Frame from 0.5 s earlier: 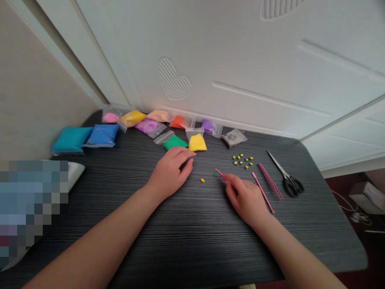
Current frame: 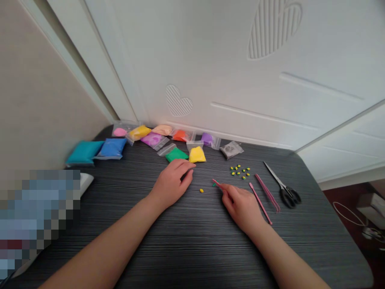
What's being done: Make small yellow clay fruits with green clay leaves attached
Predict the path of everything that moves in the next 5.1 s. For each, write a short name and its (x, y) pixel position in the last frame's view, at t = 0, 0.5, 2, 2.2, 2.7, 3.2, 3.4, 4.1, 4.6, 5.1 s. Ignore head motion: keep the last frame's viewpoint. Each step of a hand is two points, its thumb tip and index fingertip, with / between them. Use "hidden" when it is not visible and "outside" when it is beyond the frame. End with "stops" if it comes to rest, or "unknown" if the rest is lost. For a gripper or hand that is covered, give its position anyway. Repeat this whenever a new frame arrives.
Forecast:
pink plastic clay knife: (221, 187) (220, 186) (222, 183) (227, 181) (230, 183) (228, 185) stops
short green clay piece: hidden hidden hidden (218, 180) (219, 178) (217, 175) (216, 173) (214, 169) stops
left hand: (192, 173)/(196, 167) (192, 172)/(196, 168) (192, 172)/(197, 168) (207, 171)/(210, 170) (220, 178)/(218, 180) (216, 168)/(217, 168) (214, 164)/(217, 162) (214, 183)/(214, 184) (222, 214)/(223, 213) (217, 190)/(219, 189)
right hand: (225, 194)/(219, 187) (225, 193)/(219, 187) (230, 194)/(222, 187) (236, 190)/(228, 183) (237, 187)/(230, 184) (238, 190)/(235, 192) (239, 190)/(236, 190) (238, 191)/(234, 188) (234, 197)/(236, 188) (238, 193)/(235, 192)

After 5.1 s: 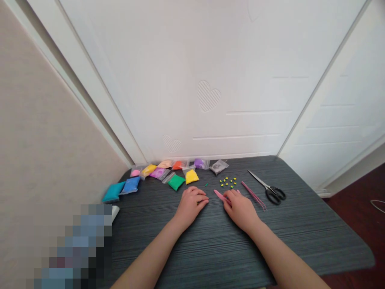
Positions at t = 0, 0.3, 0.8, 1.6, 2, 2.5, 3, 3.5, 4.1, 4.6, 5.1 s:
pink plastic clay knife: (223, 197) (220, 192) (210, 186) (203, 192) stops
left hand: (209, 201)/(211, 201) (202, 196)/(207, 196) (193, 190)/(195, 190) (186, 184)/(189, 183) stops
right hand: (226, 201)/(225, 201) (226, 200)/(224, 200) (215, 202)/(214, 201) (211, 214)/(208, 205) (206, 219)/(207, 201) (207, 224)/(208, 204) (208, 218)/(209, 199) (203, 224)/(205, 205) (203, 219)/(203, 200) (210, 205)/(208, 198) (208, 200)/(206, 201)

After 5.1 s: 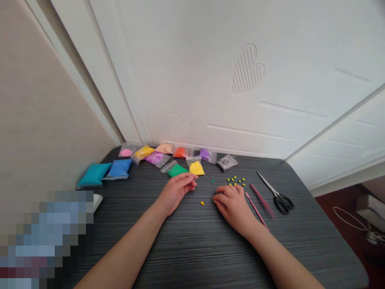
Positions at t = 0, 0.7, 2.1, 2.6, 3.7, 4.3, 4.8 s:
pink plastic clay knife: (225, 199) (225, 199) (225, 199) (225, 199) (230, 199) (221, 210) (218, 208)
right hand: (216, 200)/(212, 200) (214, 215)/(213, 198) (215, 218)/(214, 199) (215, 220)/(213, 202) (232, 202)/(232, 199) (224, 211)/(222, 205) (221, 213)/(219, 212)

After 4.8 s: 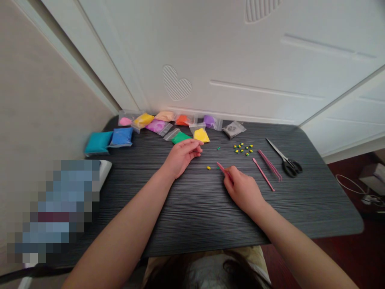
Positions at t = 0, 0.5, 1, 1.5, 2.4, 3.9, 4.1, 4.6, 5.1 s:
pink plastic clay knife: (224, 170) (224, 171) (223, 172) (222, 169) (222, 174) (233, 165) stops
tiny green clay leaf: hidden hidden hidden hidden (218, 172) (218, 172) (222, 169) (235, 162) (251, 152)
left hand: (198, 143)/(202, 144) (198, 143)/(202, 144) (199, 144)/(203, 144) (199, 144)/(203, 144) (199, 143)/(203, 144) (203, 149)/(204, 146) (202, 147)/(203, 145) (194, 140)/(197, 139) (188, 137)/(193, 136)
right hand: (227, 176)/(225, 175) (226, 176)/(225, 175) (226, 177)/(227, 179) (227, 176)/(228, 178) (226, 178)/(227, 180) (229, 173)/(225, 169) (221, 176)/(216, 170) (245, 162)/(241, 161) (252, 152)/(247, 147)

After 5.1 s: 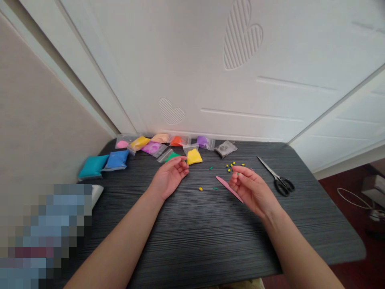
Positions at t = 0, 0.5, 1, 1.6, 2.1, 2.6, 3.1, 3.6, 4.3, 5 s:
tiny green clay leaf: (238, 175) (239, 173) hidden hidden hidden hidden (209, 201) hidden hidden hidden
right hand: (239, 175)/(235, 170) (244, 180)/(240, 180) (207, 209)/(208, 210) (209, 207)/(210, 206) (212, 203)/(206, 201) (212, 203)/(208, 201) (213, 205)/(208, 203) (207, 210)/(205, 210) (205, 208)/(206, 206) (204, 207)/(204, 204)

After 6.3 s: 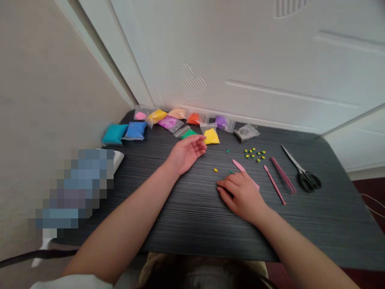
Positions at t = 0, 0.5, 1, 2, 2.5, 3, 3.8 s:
left hand: (199, 137)/(205, 137) (199, 136)/(205, 137) (199, 136)/(205, 137) (192, 146)/(201, 132) (178, 141)/(192, 121) (175, 140)/(185, 119) (177, 136)/(173, 138)
right hand: (220, 189)/(217, 185) (222, 200)/(214, 193) (224, 196)/(216, 187) (222, 194)/(219, 181) (234, 180)/(230, 173) (242, 179)/(235, 172) (243, 178)/(236, 173)

